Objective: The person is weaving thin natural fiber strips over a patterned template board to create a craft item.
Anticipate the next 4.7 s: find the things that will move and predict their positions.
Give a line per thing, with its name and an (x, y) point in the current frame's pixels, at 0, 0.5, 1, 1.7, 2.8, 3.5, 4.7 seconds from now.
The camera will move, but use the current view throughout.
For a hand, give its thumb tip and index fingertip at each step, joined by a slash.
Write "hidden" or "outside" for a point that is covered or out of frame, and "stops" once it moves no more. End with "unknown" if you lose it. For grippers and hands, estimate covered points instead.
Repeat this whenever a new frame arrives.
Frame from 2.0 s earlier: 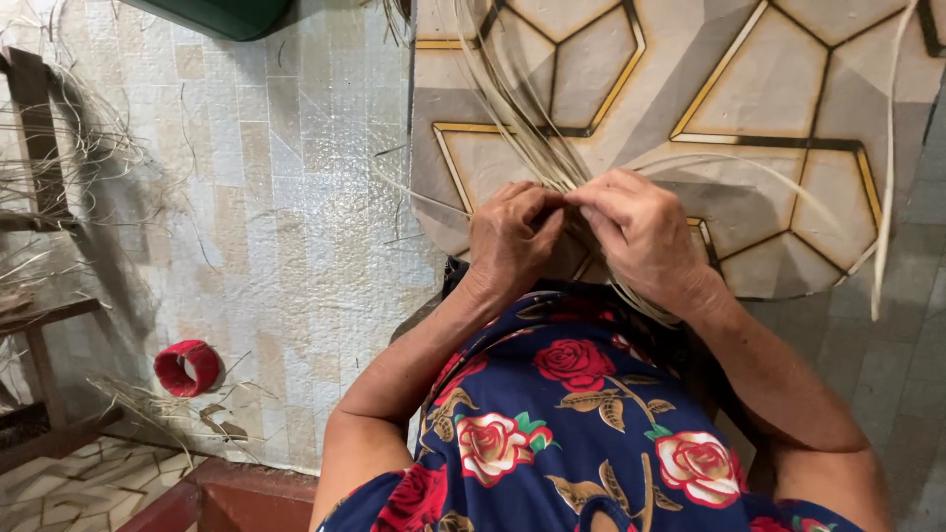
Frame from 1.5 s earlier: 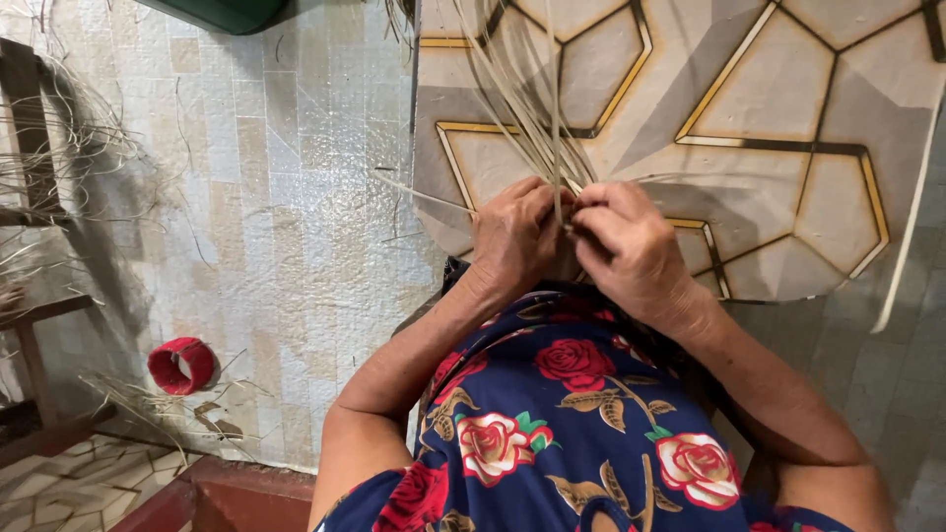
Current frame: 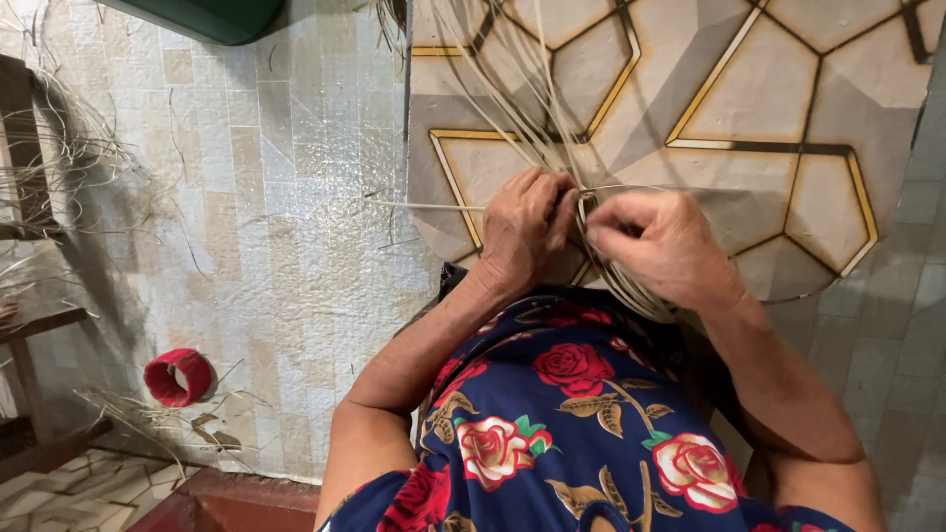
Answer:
partly woven bundle of pale fiber strips: (582, 199) (589, 200) (588, 188) stops
right hand: (594, 227)/(588, 220) (608, 209)/(606, 203) (586, 166)/(604, 169) (609, 171)/(613, 178) (581, 165)/(594, 167) (584, 213)/(601, 210) (600, 216)/(596, 207)

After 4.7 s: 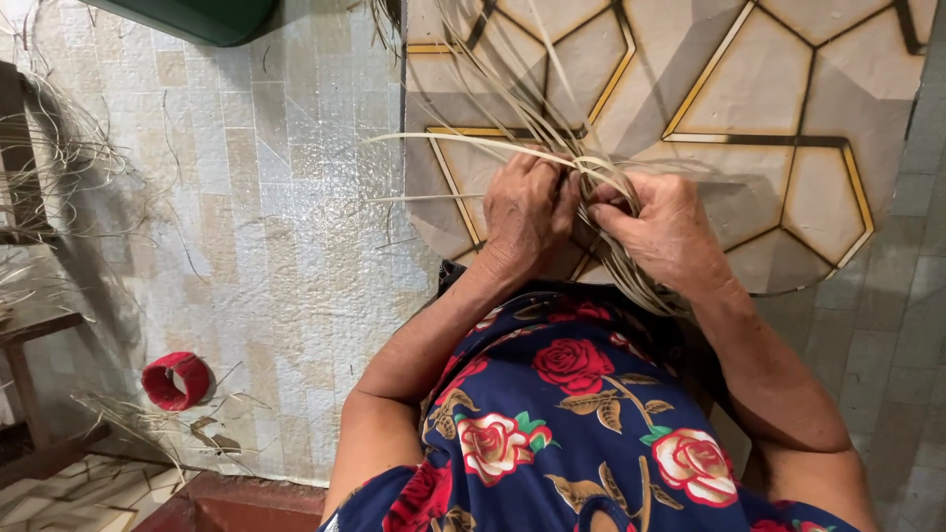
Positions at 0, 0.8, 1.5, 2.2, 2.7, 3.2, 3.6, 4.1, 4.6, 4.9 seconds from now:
left hand: (576, 175)/(562, 179) (589, 177)/(565, 178) (578, 174)/(556, 185) (571, 183)/(561, 182) (578, 178)/(563, 179) (583, 174)/(578, 172) (589, 185)/(581, 173) (586, 185)/(578, 174) (494, 36)/(504, 50) (412, 13)/(409, 23)
right hand: (597, 210)/(593, 201) (597, 199)/(581, 181) (573, 158)/(582, 157) (584, 184)/(583, 184) (604, 212)/(602, 199) (794, 379)/(829, 368) (621, 206)/(611, 186) (608, 178)/(597, 171) (589, 215)/(587, 207) (588, 215)/(586, 207)

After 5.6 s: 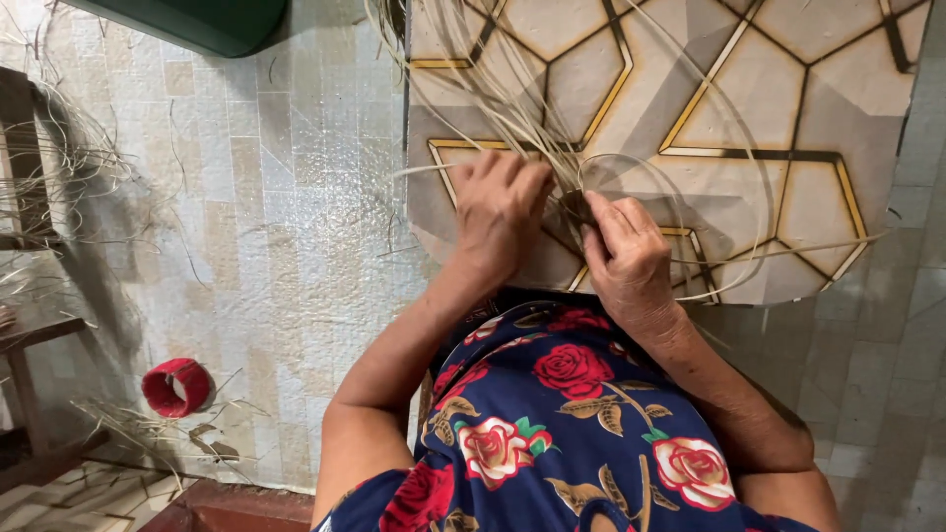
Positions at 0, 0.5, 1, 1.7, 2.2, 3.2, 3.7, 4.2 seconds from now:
partly woven bundle of pale fiber strips: (572, 192) (579, 191) (589, 203) (607, 212) (600, 186) (621, 184) (611, 180) (610, 177)
left hand: (550, 183)/(547, 177) (570, 194)/(557, 192) (604, 245)/(579, 172) (535, 24)/(531, 35) (549, 172)/(551, 162) (607, 179)/(594, 172) (578, 166)/(571, 174) (576, 163)/(572, 170)
right hand: (587, 225)/(586, 193) (591, 225)/(601, 190) (592, 229)/(594, 260) (616, 232)/(613, 264) (602, 202)/(600, 240) (873, 190)/(868, 188) unknown

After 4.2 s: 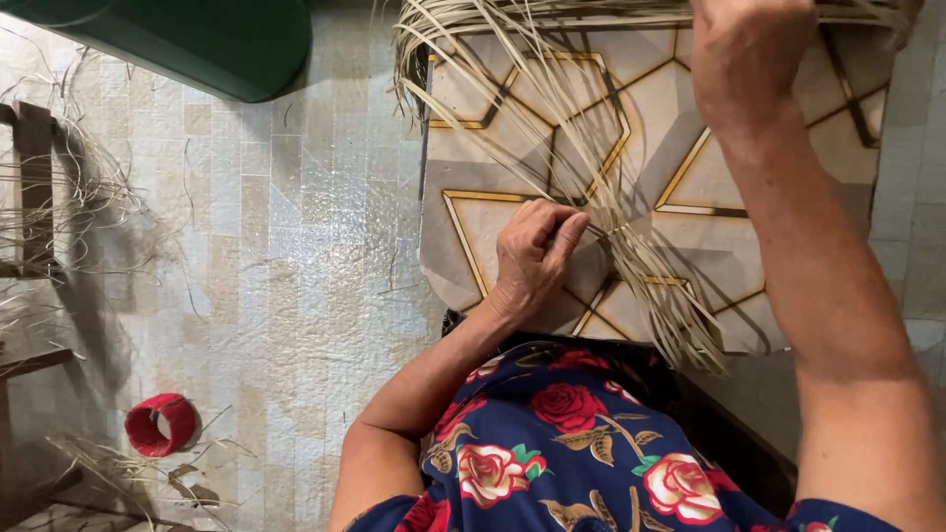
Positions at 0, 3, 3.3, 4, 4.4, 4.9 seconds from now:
partly woven bundle of pale fiber strips: (615, 231) (612, 261) (612, 261) (585, 268) (583, 274) (583, 259)
single long pale fiber strip: hidden (662, 221) (644, 254) (653, 264) (651, 265) (653, 253)
left hand: (585, 217)/(580, 224) (570, 256)/(582, 260) (574, 255)/(571, 261) (572, 266)/(567, 262) (574, 281)/(568, 270) (572, 260)/(570, 255)
right hand: outside/(711, 13) (770, 237)/(776, 236) (804, 279)/(787, 264) (588, 302)/(582, 298) (591, 301)/(577, 294) (599, 286)/(598, 259)

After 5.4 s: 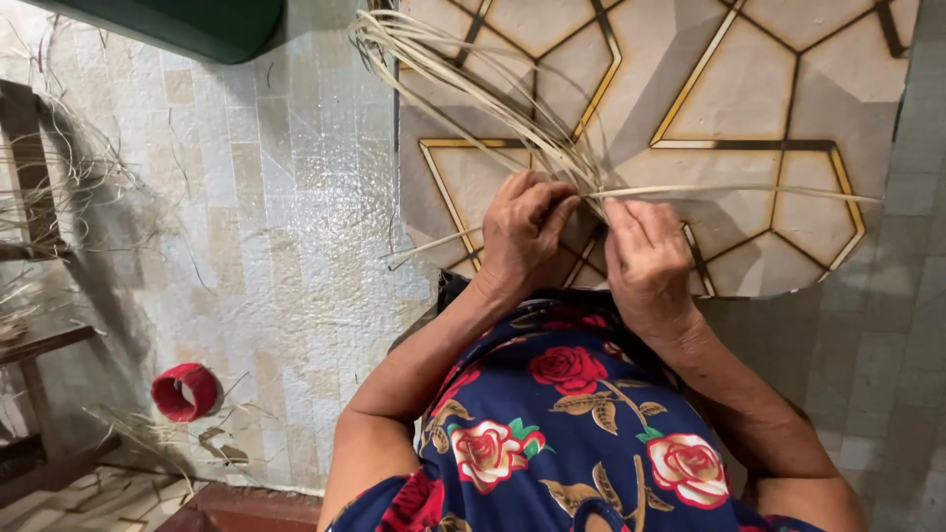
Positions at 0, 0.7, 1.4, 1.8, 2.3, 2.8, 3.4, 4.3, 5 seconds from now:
partly woven bundle of pale fiber strips: (588, 192) (570, 188) (573, 210) (580, 196) (580, 193) (574, 191) (574, 184) (583, 191) (577, 198)
single long pale fiber strip: (650, 189) (721, 182) (618, 209) (650, 185) (701, 181) (704, 178) (685, 169) (688, 183) (719, 181)
left hand: (579, 196)/(573, 190) (569, 206)/(564, 202) (569, 212)/(563, 215) (569, 195)/(564, 190) (571, 197)/(570, 192) (562, 185)/(564, 178) (573, 196)/(571, 193) stops
right hand: (618, 218)/(606, 201) (558, 171)/(577, 148) (491, 114)/(485, 112) (621, 99)/(613, 90) (582, 191)/(568, 178) (574, 181)/(572, 185) (572, 212)/(572, 207) (585, 217)/(590, 207) (602, 201)/(585, 188)

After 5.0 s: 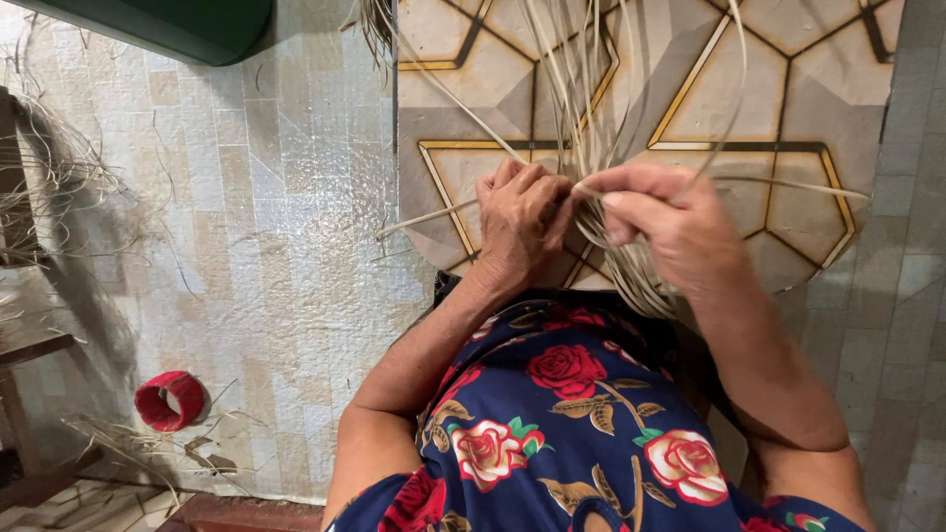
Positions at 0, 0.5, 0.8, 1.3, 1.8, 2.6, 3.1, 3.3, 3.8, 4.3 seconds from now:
single long pale fiber strip: (721, 179) (721, 176) (721, 180) (710, 166) (692, 162) (688, 164) (707, 154) (727, 154) (696, 149) (703, 149)
right hand: (607, 199)/(589, 186) (586, 163)/(601, 178) (583, 158)/(585, 162) (589, 178)/(587, 177) (592, 229)/(597, 218) (592, 218)/(597, 213) (603, 195)/(583, 177) (597, 184)/(594, 163) (582, 195)/(588, 193) (609, 201)/(617, 194)

